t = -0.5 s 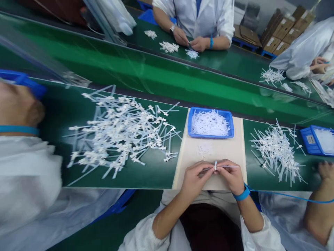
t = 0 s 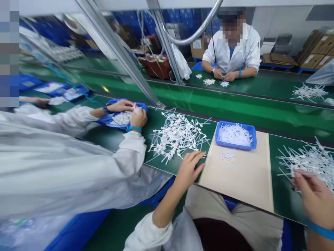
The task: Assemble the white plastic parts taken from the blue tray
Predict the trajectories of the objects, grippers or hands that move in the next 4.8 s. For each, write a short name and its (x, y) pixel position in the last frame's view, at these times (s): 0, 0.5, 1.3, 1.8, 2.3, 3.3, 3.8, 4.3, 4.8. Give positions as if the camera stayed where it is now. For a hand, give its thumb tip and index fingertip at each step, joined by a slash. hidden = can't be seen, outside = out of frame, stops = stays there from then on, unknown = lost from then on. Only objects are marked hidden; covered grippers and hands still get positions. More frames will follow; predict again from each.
white plastic part with thin tubes: hidden hidden (191, 142) (198, 147) (204, 156) (202, 160) (203, 161) (201, 162) (204, 164)
left hand: (204, 163)/(207, 154) (200, 155)/(206, 152) (190, 142)/(187, 140) (199, 149)/(199, 148) (204, 158)/(208, 154) (194, 149)/(193, 146) (188, 148)/(188, 146) (193, 147)/(193, 145) (197, 150)/(198, 148)
right hand: (295, 174)/(294, 171) (309, 175)/(308, 166) (234, 162)/(229, 157) (236, 161)/(231, 159) (237, 161)/(232, 159) (206, 165)/(201, 159) (209, 166)/(202, 161) (208, 168)/(201, 165) (207, 169)/(205, 168)

